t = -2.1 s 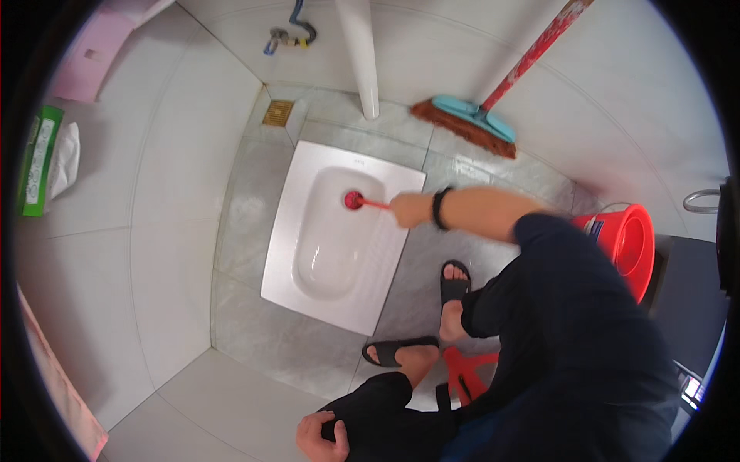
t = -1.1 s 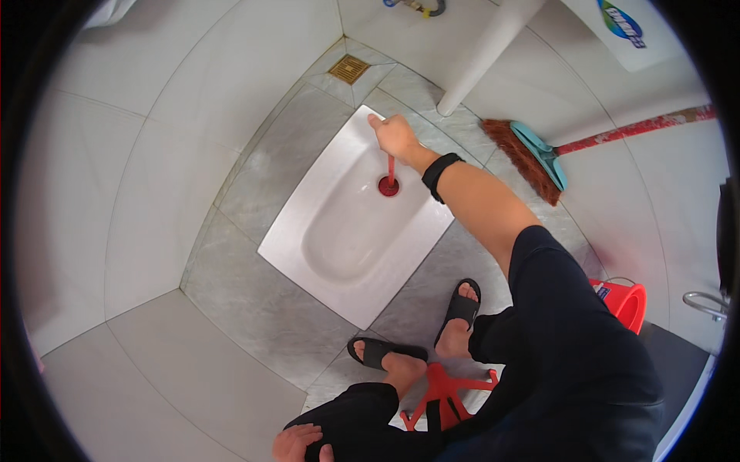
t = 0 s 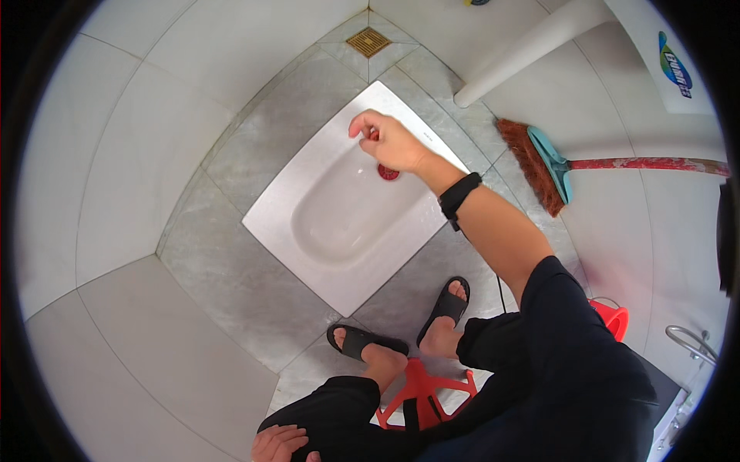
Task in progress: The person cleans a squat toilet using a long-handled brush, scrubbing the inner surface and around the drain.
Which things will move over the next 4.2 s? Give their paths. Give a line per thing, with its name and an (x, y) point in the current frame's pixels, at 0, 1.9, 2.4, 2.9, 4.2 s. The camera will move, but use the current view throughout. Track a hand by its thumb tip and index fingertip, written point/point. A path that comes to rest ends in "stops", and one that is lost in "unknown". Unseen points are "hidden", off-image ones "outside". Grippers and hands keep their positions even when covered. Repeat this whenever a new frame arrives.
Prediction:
red long-handled toilet brush: (386, 170) (402, 166) (422, 160) (426, 167) (412, 185)
left hand: (312, 444)/(302, 432) (285, 445)/(277, 433) (293, 437)/(285, 428) (305, 439)/(295, 432) (312, 438)/(300, 432)
right hand: (360, 140)/(356, 134) (439, 125)/(434, 133) (448, 107)/(443, 113) (456, 138)/(462, 148) (423, 203)/(429, 208)

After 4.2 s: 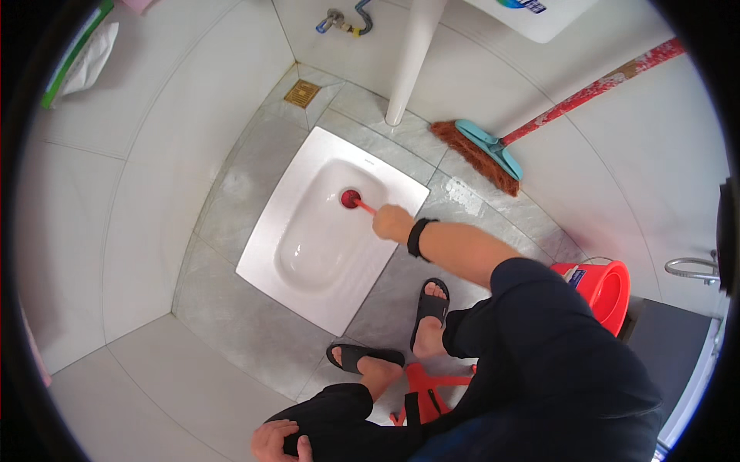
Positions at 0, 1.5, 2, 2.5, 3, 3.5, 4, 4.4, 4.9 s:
red long-handled toilet brush: (365, 207) (364, 207) (372, 196) (376, 197) (356, 214) (359, 203) (361, 190) (354, 196) (354, 197)
left hand: (304, 434)/(294, 430) (295, 442)/(287, 436) (306, 432)/(296, 427) (399, 363)/(388, 361) (309, 440)/(296, 435) (373, 386)/(360, 383) (409, 353)/(396, 351) (314, 421)/(304, 418) (289, 436)/(283, 431)
right hand: (378, 220)/(387, 222) (372, 209)/(368, 215) (393, 194)/(399, 195) (394, 206)/(395, 208) (350, 224)/(351, 226) (342, 218)/(344, 216) (368, 204)/(371, 206) (369, 190)/(371, 191) (353, 179)/(351, 178)

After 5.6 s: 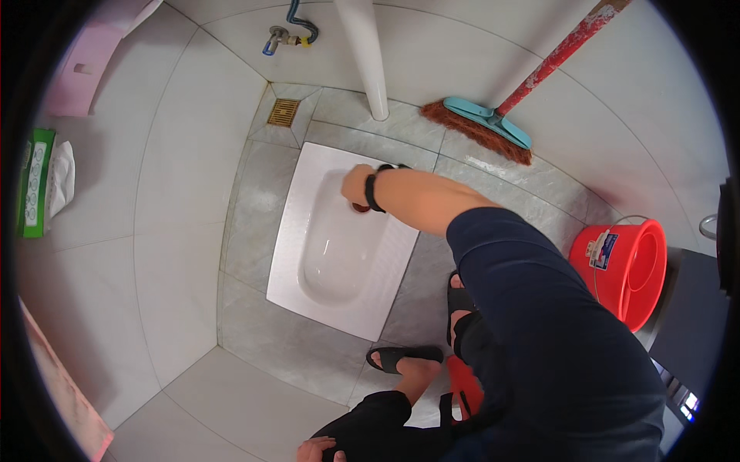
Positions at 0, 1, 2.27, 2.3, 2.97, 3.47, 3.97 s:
red long-handled toilet brush: (360, 207) (326, 173) (335, 228) (340, 225) (351, 198) (360, 178) (351, 186)
left hand: (332, 446)/(330, 441) (336, 455)/(340, 451) (337, 459)/(330, 452) (337, 456)/(331, 450) (345, 459)/(345, 453) (354, 458)/(352, 450) (359, 440)/(354, 434)
right hand: (362, 192)/(361, 190) (284, 144)/(302, 138) (302, 273)/(316, 266) (314, 275)/(327, 269) (300, 219)/(320, 218) (330, 126)/(340, 144) (330, 150)/(349, 156)

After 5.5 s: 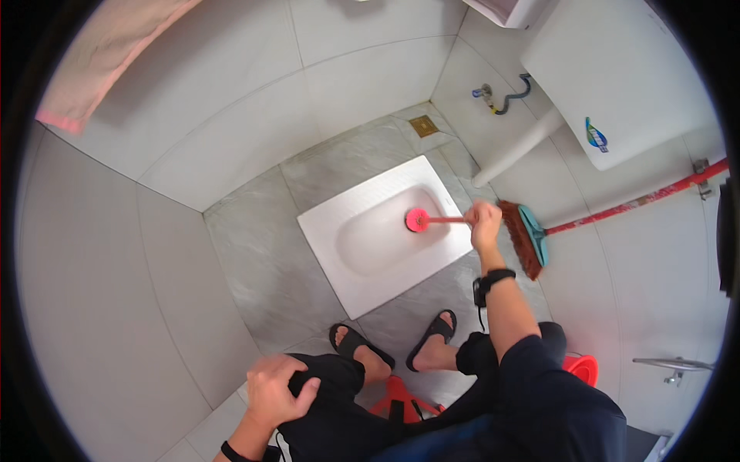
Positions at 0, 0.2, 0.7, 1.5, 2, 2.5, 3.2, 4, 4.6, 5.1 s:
red long-handled toilet brush: (441, 219) (446, 228) (392, 274) (372, 265) (383, 263) (373, 262) (396, 237) (436, 230) (416, 231) (416, 230)
left hand: (311, 378)/(298, 370) (309, 378)/(297, 371) (296, 383)/(287, 377) (339, 379)/(329, 363) (315, 375)/(308, 364) (285, 367)/(280, 366) (299, 356)/(293, 349) (474, 348)/(479, 331) (427, 331)/(436, 318) (388, 334)/(398, 340)
right hand: (465, 202)/(464, 218) (473, 189)/(474, 203) (366, 302)/(378, 307) (363, 318)/(379, 318) (356, 314)/(366, 314) (309, 311)/(313, 311) (337, 236)/(341, 242) (443, 225)/(450, 240) (426, 242)/(422, 245) (413, 240)/(411, 236)

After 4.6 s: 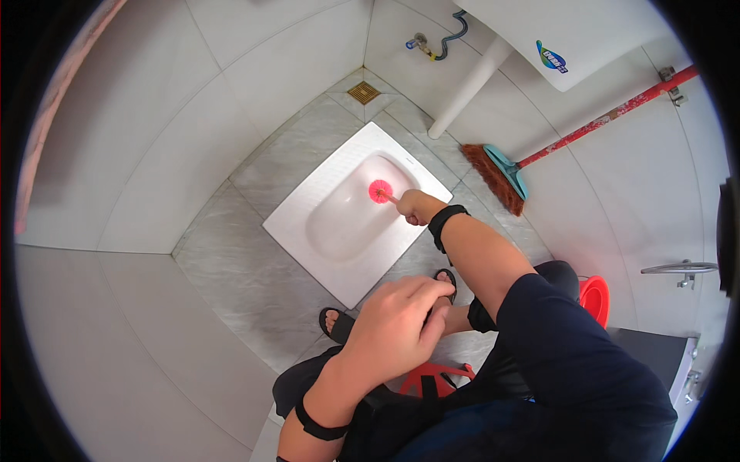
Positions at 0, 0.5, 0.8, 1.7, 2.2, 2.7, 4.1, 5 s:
red long-handled toilet brush: (392, 199) (391, 197) (381, 214) (374, 205) (361, 218) (357, 223) (371, 213) (381, 207)
left hand: (442, 307)/(448, 290) (401, 321)/(413, 323) (392, 333)/(399, 333) (385, 337)/(398, 333) (374, 340)/(389, 334) (378, 343)/(391, 335) (388, 333)/(398, 328) (408, 337)/(417, 328)
right hand: (406, 207)/(402, 211) (391, 208)/(388, 205) (380, 230)/(381, 234) (369, 211)/(367, 213) (359, 234)/(356, 237) (356, 241)/(350, 243) (381, 222)/(375, 224) (388, 218)/(385, 221)

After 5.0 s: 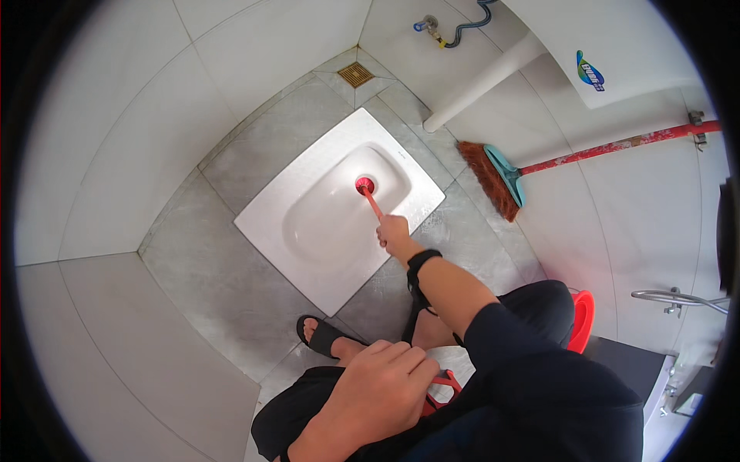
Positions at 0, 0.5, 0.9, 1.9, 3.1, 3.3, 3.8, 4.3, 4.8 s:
red long-handled toilet brush: (373, 204) (349, 216) (393, 191) (364, 214) (386, 200) (397, 208) (397, 197) (402, 184) (402, 178)
left hand: (413, 381)/(424, 375) (394, 379)/(408, 370) (435, 377)/(442, 373) (430, 378)/(447, 371) (458, 384)/(459, 380) (457, 380)/(457, 378) (463, 377)/(466, 372) (474, 377)/(472, 373) (471, 372)/(471, 367)
right hand: (381, 217)/(377, 219) (355, 228)/(351, 234) (397, 201)/(395, 203) (395, 221)/(392, 223) (397, 211)/(400, 219) (416, 230)/(420, 233) (415, 209)/(422, 208) (431, 184)/(434, 186) (434, 169)/(438, 169)

